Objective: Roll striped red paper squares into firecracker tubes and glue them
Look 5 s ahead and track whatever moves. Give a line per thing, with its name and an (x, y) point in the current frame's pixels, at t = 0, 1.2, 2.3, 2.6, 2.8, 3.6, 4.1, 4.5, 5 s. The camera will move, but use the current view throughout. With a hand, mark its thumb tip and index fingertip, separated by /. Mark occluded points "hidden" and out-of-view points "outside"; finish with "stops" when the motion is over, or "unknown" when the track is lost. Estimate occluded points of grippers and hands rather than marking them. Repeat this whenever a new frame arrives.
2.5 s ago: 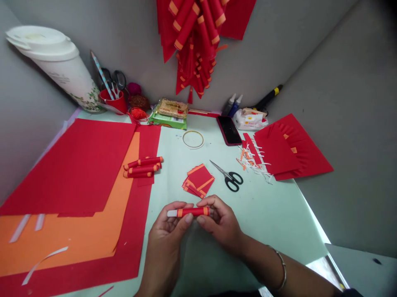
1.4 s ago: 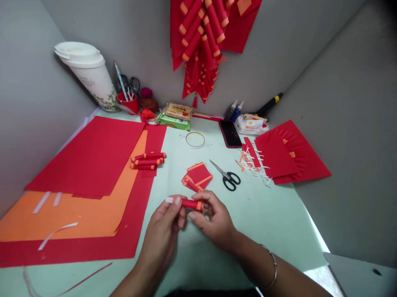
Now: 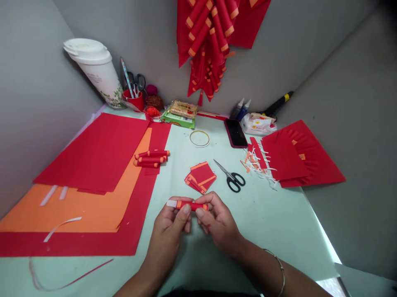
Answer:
red paper tube with orange bands: (192, 206) (194, 211) (196, 209) (195, 203) (195, 204) (196, 208) (196, 208) (199, 203) (200, 204)
red glue pen with white cap: (188, 205) (189, 210) (191, 206) (190, 200) (190, 201) (191, 205) (192, 206) (195, 201) (196, 202)
left hand: (189, 202)/(192, 203) (194, 208)/(192, 212) (192, 207)/(191, 206) (188, 204)/(188, 198) (190, 205)/(187, 199) (197, 208)/(193, 201) (198, 210)/(194, 204) (189, 203)/(186, 198) (195, 204)/(189, 198)
right hand: (196, 209)/(196, 207) (200, 212)/(201, 213) (200, 211)/(203, 212) (198, 209)/(201, 200) (200, 206)/(202, 202) (201, 210)/(204, 209) (202, 213)/(205, 210) (201, 210)/(200, 201) (201, 209)/(199, 202)

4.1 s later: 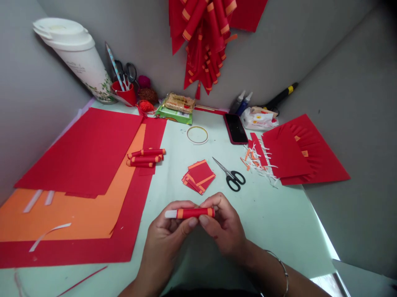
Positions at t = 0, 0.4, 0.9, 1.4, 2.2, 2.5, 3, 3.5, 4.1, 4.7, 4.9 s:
red paper tube with orange bands: (195, 213) (197, 207) (199, 208) (199, 209) (183, 204) (168, 197) (175, 202) (189, 209) (177, 204) (183, 203) (182, 202)
red glue pen with white cap: (190, 213) (193, 207) (194, 208) (196, 209) (200, 202) (221, 194) (223, 218) (217, 209) (204, 216) (210, 225) (210, 225)
left hand: (196, 215)/(193, 208) (186, 208)/(183, 201) (193, 208)/(187, 202) (192, 211)/(186, 209) (183, 198)/(181, 194) (163, 195)/(167, 190) (172, 192)/(176, 197) (188, 199)/(189, 210) (178, 197)/(183, 197) (186, 204)/(182, 197) (186, 204)/(182, 195)
right hand: (201, 218)/(204, 214) (200, 215)/(199, 204) (200, 214)/(198, 206) (201, 213)/(204, 208) (201, 209)/(198, 198) (240, 186)/(228, 187) (210, 196)/(211, 203) (199, 208)/(199, 208) (193, 214)/(190, 211) (238, 183)/(232, 178) (239, 181)/(230, 173)

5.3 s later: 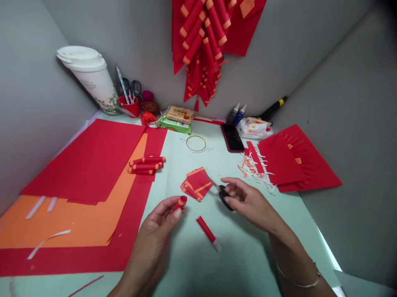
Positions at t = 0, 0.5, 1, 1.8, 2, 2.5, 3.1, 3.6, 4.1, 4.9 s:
red paper tube with orange bands: (179, 205) (178, 206) (179, 207) (180, 207) (180, 207) (182, 209) (184, 210) stops
black-handled scissors: (221, 193) (211, 208) (210, 208) (211, 209) (211, 208) (213, 209) (217, 209) (219, 209) stops
left hand: (185, 206)/(179, 199) (182, 207)/(178, 199) (184, 209)/(179, 202) (184, 208)/(180, 202) (183, 208)/(180, 203) (185, 210)/(181, 204) (184, 212)/(182, 206) stops
right hand: (228, 198)/(221, 182) (219, 221)/(203, 202) (218, 221)/(203, 203) (221, 221)/(204, 205) (221, 221)/(205, 205) (223, 220)/(207, 205) (227, 219)/(210, 205) (229, 218)/(213, 204) stops

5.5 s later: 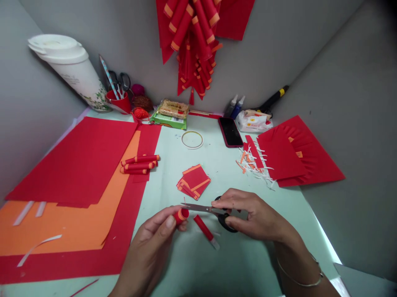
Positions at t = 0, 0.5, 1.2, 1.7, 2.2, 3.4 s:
black-handled scissors: (215, 210) (215, 210) (215, 211) (217, 204) (228, 180) (227, 181)
left hand: (175, 216)/(179, 209) (175, 213)/(181, 207) (176, 213)/(180, 208) (174, 210)/(177, 206) (179, 213)/(176, 204) (190, 221)/(188, 215)
right hand: (227, 219)/(210, 205) (227, 220)/(209, 205) (226, 219)/(210, 206) (228, 214)/(212, 201) (235, 186)/(229, 175) (200, 212)/(204, 218)

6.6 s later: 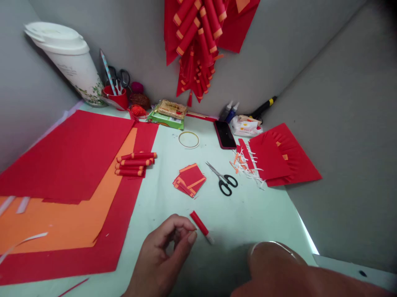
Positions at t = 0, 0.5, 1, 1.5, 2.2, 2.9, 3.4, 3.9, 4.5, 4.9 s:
red glue pen with white cap: (202, 228) (202, 228) (202, 228) (202, 228) (202, 228) (202, 228) (202, 228) (202, 228) (208, 205) (198, 216)
red paper square with orange stripes: (192, 177) (192, 177) (192, 177) (191, 178) (208, 158) (190, 222) (184, 213) (177, 213) (192, 227) (189, 223)
left hand: (196, 230)/(193, 238) (196, 231)/(194, 240) (192, 225)/(190, 231) (194, 221)/(191, 227) (187, 216)/(185, 222) (187, 218)/(191, 215) (179, 232)/(185, 222) (169, 227)/(171, 219) (182, 248)/(191, 240) (180, 240)/(189, 239)

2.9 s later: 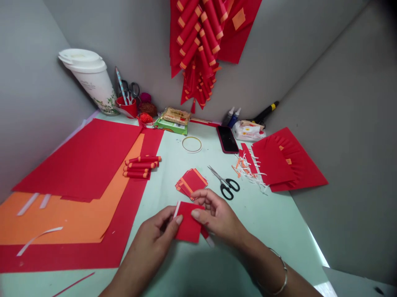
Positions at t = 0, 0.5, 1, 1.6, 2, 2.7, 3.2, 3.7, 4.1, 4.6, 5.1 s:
red glue pen with white cap: (205, 234) (205, 234) (202, 230) (208, 206) (198, 216) (192, 226) hidden hidden hidden hidden hidden
red paper square with orange stripes: (189, 222) (185, 214) (178, 213) (192, 228) (189, 224) (188, 221) stops
left hand: (187, 218)/(191, 215) (180, 231)/(185, 222) (170, 226)/(172, 218) (183, 248)/(192, 241) (180, 240)/(189, 240) (180, 232)/(185, 233) (184, 229)/(182, 232) (187, 229)/(184, 231) (187, 225)/(185, 233) (184, 224)/(184, 232) (181, 221)/(181, 232)
right hand: (190, 216)/(191, 201) (187, 211)/(191, 202) (203, 239)/(208, 233) (205, 205)/(206, 205) (199, 221)/(192, 211) (198, 230)/(185, 227) (198, 233)/(193, 228) (198, 229)/(194, 229) (198, 228)/(193, 229) (195, 239)/(187, 234) (195, 231)/(189, 232)

